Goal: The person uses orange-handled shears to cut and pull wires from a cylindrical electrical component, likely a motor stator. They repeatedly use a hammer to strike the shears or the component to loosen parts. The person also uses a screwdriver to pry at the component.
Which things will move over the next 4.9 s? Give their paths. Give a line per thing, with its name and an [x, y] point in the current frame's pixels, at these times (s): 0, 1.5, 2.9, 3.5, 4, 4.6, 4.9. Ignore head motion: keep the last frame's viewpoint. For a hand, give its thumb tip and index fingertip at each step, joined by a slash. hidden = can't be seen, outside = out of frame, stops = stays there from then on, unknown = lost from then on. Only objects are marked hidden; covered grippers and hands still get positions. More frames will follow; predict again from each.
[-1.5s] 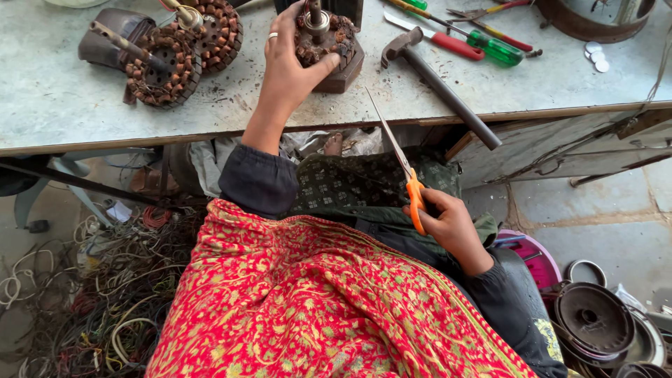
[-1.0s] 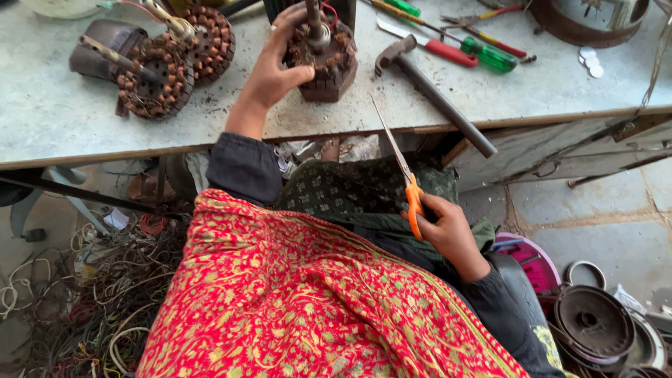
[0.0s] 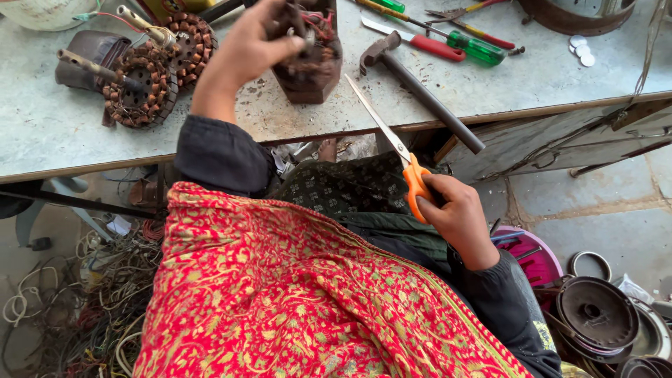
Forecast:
orange-handled shears: [405, 160] [389, 164] [446, 84] stops
copper-wound stator with shaft and short red wires: [309, 44] [313, 50] [298, 47] [298, 47] [348, 38] [340, 30] [345, 27]
finned cylindrical motor housing: [304, 5] [304, 5] [304, 5] [304, 5] [304, 5] [253, 14] [251, 48]
left hand: [299, 45]/[300, 3] [316, 82]/[303, 66] unknown
right hand: [419, 197]/[424, 176] [407, 199]/[410, 180] [409, 119]/[418, 93] [311, 53]/outside outside outside outside

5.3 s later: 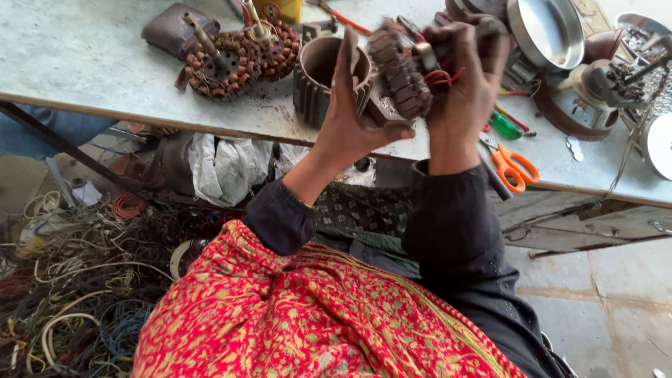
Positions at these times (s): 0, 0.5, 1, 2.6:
copper-wound stator with shaft and short red wires: [401, 71] [333, 17] [340, 42] [344, 63]
large green-handled screwdriver: [498, 122] [498, 122] [498, 122] [490, 93]
left hand: [407, 140]/[343, 40] [346, 63]/outside [345, 74]/[340, 8] [351, 49]/[343, 29]
right hand: [469, 37]/[476, 26] [405, 84]/[417, 53] [464, 163]/[474, 135] [495, 103]/[500, 89]

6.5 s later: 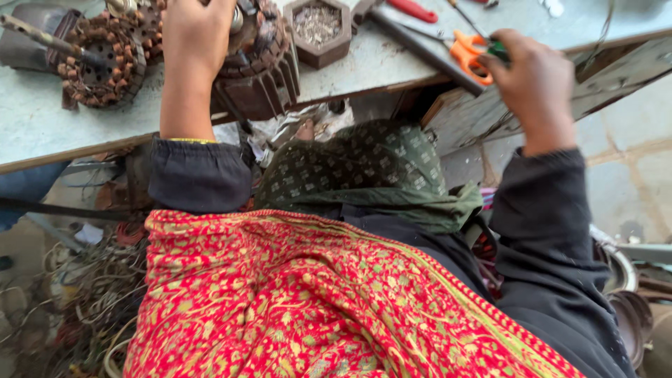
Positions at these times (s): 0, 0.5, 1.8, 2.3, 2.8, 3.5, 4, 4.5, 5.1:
copper-wound stator with shaft and short red wires: [250, 34] [235, 39] [228, 46] [228, 46] [228, 46] [228, 46] [228, 46] [228, 46] [247, 50]
finned cylindrical motor housing: [257, 80] [257, 80] [255, 88] [245, 97] [240, 92] [238, 85] [255, 103] [248, 92] [259, 105]
large green-handled screwdriver: [491, 45] [509, 33] [489, 38] stops
steel long-nose pliers: hidden hidden hidden hidden hidden hidden hidden outside [333, 89]
left hand: outside outside [174, 85]/[162, 65] [204, 108]/[179, 68] [178, 96]/[171, 69] [180, 98]/[167, 70] [192, 108]/[185, 85] [195, 104]/[180, 77] [242, 13]/[234, 0]
right hand: [482, 59]/[496, 39] [444, 42]/[450, 18] [330, 71]/[325, 45] [334, 67]/[335, 35] [334, 68]/[335, 55] [335, 68]/[335, 46] outside outside [374, 97]/[355, 95]

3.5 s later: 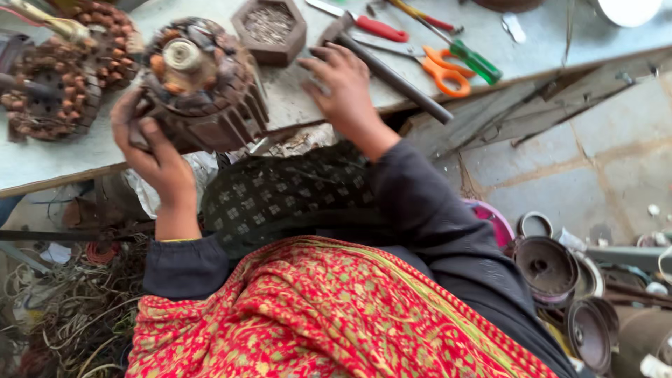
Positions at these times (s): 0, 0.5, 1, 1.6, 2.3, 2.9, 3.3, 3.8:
copper-wound stator with shaft and short red wires: [192, 65] [192, 65] [192, 65] [210, 75] [219, 81] [216, 84] [215, 84] [200, 77]
finned cylindrical motor housing: [210, 107] [227, 124] [219, 114] [231, 126] [231, 126] [231, 126] [231, 126] [220, 123]
steel long-nose pliers: hidden hidden outside [300, 108] [300, 99] [288, 100] [283, 121] [319, 144]
left hand: [148, 125]/[135, 98] [160, 134]/[153, 111] [162, 130]/[147, 105] [201, 42]/[196, 28] [207, 55]/[206, 51] [197, 47]/[193, 58] [197, 46]/[191, 58] [231, 109]/[176, 38]
right hand: [307, 85]/[306, 64] outside outside [340, 115]/[323, 113] [325, 108]/[330, 113] [313, 107]/[316, 116] [310, 147]/[290, 127] [346, 161]/[335, 162]

